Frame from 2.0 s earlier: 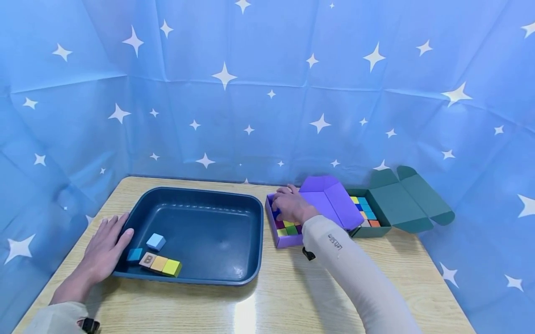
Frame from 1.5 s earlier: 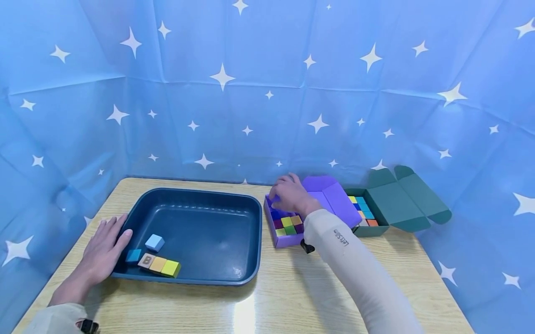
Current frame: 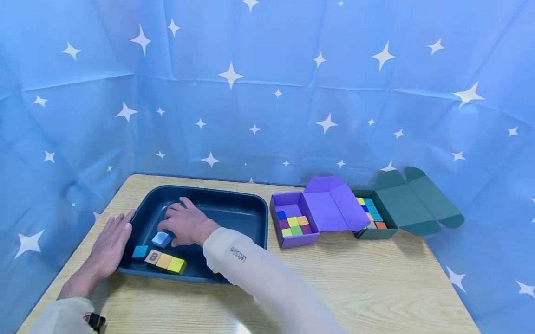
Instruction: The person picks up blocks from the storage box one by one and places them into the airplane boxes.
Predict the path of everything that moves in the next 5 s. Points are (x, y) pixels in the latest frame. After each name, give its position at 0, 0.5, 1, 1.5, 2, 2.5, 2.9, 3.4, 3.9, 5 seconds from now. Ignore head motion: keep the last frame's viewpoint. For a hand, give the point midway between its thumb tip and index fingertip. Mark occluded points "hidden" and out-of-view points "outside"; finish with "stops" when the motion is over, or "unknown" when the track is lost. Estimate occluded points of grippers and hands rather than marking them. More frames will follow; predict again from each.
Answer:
light blue block: (161, 240) (161, 241) (167, 244) (173, 240) (210, 223) (261, 199) (290, 198) (291, 210) (289, 215) (289, 215)
right hand: (170, 239) (169, 243) (171, 246) (178, 241) (216, 224) (268, 199) (295, 200) (298, 210) (296, 216) (235, 219)

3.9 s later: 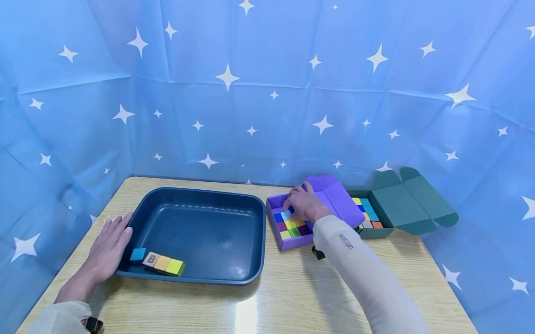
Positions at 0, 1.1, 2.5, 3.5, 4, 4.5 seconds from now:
yellow block: (176, 267) (176, 267) (175, 267) (181, 264) (179, 256) (203, 235)
right hand: (293, 216) (232, 220) (167, 260) (179, 264) (184, 260) (209, 237)

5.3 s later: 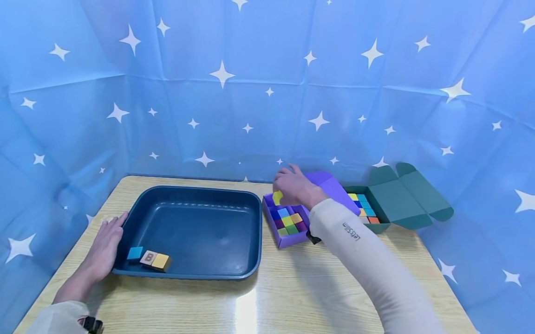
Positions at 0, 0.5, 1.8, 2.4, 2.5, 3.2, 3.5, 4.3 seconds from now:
yellow block: (278, 197) (290, 204) (291, 212) stops
right hand: (283, 200) (297, 206) (297, 208) (245, 205) (230, 211) (170, 258) (165, 262) (172, 259)

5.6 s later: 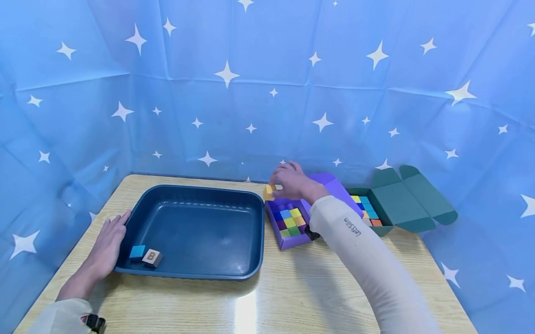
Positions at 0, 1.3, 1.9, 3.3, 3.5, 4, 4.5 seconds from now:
light orange block: (269, 192) (272, 203) (273, 207) stops
right hand: (275, 193) (278, 205) (279, 210) (170, 246) (164, 251) (159, 259) (160, 260)

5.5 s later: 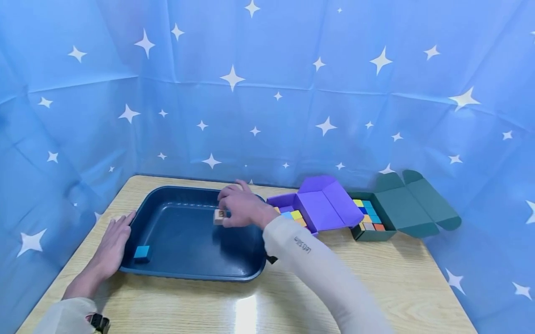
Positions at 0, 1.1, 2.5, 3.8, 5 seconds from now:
wooden letter B block: (220, 217) (287, 199) (282, 211) stops
right hand: (229, 218) (295, 201) (291, 212) (165, 242) (154, 254)

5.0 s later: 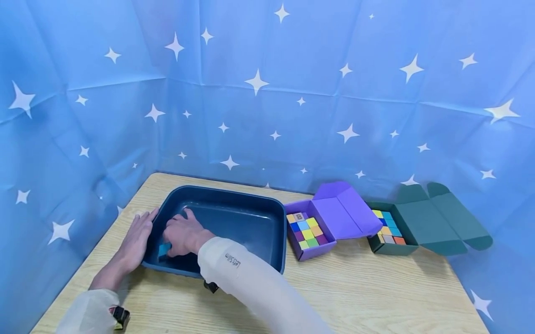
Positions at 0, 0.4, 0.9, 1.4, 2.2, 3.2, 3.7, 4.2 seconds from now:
teal block: (164, 249) (188, 237) (240, 214) (287, 202) (308, 210) (307, 215) stops
right hand: (172, 252) (196, 238) (249, 215) (294, 201) (314, 210) (313, 213) (304, 224) (303, 249)

